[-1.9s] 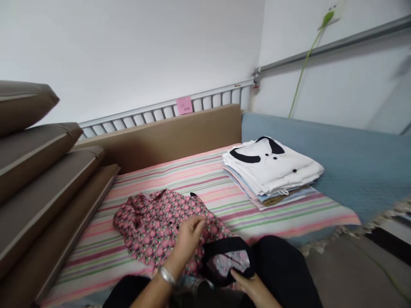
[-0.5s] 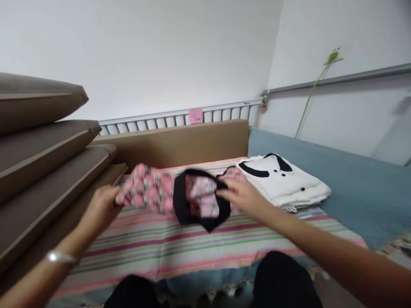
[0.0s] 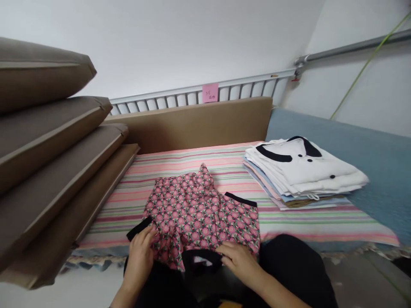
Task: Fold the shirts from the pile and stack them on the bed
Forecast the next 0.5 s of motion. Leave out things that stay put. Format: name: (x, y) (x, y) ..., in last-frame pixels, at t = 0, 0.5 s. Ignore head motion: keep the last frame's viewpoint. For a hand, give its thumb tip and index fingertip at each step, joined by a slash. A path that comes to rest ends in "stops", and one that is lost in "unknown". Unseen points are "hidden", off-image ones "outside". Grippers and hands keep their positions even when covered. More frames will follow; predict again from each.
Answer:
left hand: (147, 246)/(158, 229) (161, 245)/(165, 245)
right hand: (224, 256)/(216, 258) (247, 267)/(225, 246)

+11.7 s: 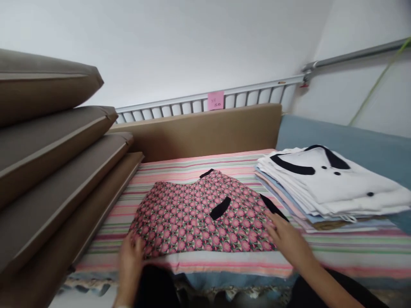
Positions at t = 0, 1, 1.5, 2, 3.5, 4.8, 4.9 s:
pink floral shirt with black trim: (199, 218) (198, 218) (196, 215) (196, 215) (197, 216) (203, 223) (203, 227)
left hand: (142, 239)/(139, 232) (151, 225)/(152, 217) (146, 229)/(153, 218) (159, 200)/(159, 195) (149, 194)/(152, 193) (151, 197)/(152, 199) (151, 195)/(150, 198)
right hand: (265, 224)/(261, 214) (236, 229)/(232, 216) (235, 225)/(231, 213) (237, 210)/(234, 203) (235, 196)/(233, 196) (239, 187)/(241, 189) unknown

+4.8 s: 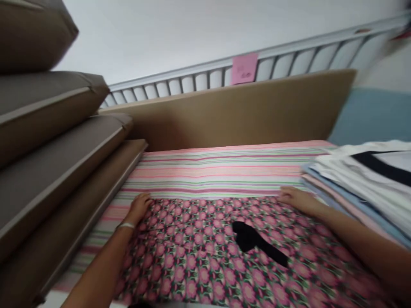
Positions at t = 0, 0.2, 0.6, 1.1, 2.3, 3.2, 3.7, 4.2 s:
pink floral shirt with black trim: (222, 248) (219, 247) (219, 244) (219, 244) (219, 244) (231, 257) (237, 253) (298, 281)
left hand: (151, 199)/(152, 201) (151, 196)/(150, 199) (182, 210)/(179, 196) (167, 209)/(167, 198) (171, 210)/(165, 198) (134, 229)/(122, 237) (144, 220)/(141, 226) (211, 189)/(206, 191)

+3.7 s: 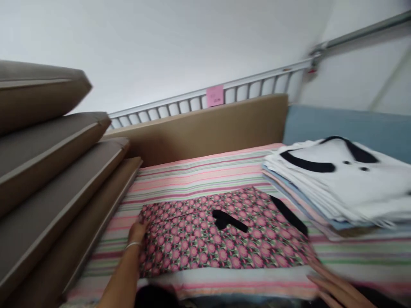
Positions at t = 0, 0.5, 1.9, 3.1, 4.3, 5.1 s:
pink floral shirt with black trim: (218, 233) (240, 228) (235, 230) (259, 232) (261, 226) (259, 228)
left hand: (148, 221)/(145, 227) (193, 187)/(191, 189) (221, 282)/(217, 261) (268, 215)/(265, 216) (248, 198)/(244, 189) (245, 192)/(246, 191)

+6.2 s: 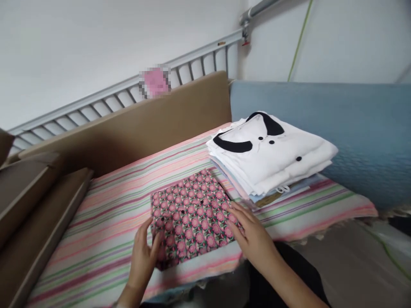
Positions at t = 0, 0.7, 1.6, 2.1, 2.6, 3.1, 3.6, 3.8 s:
pink floral shirt with black trim: (193, 216) (186, 221) (184, 225) (181, 228) (183, 225) stops
left hand: (159, 232)/(153, 219) (153, 272)/(151, 245) (155, 274)/(154, 263) (151, 285)/(155, 267) (163, 252)/(164, 234) (154, 255)/(160, 241) (162, 271)/(159, 258) (156, 271)/(160, 255)
right hand: (230, 220)/(225, 207) (210, 218)/(206, 204) (169, 264)/(163, 259) (168, 266)/(172, 266) (195, 255)/(188, 251) (191, 249)/(189, 250) (191, 233)/(194, 243) (189, 230)/(194, 239)

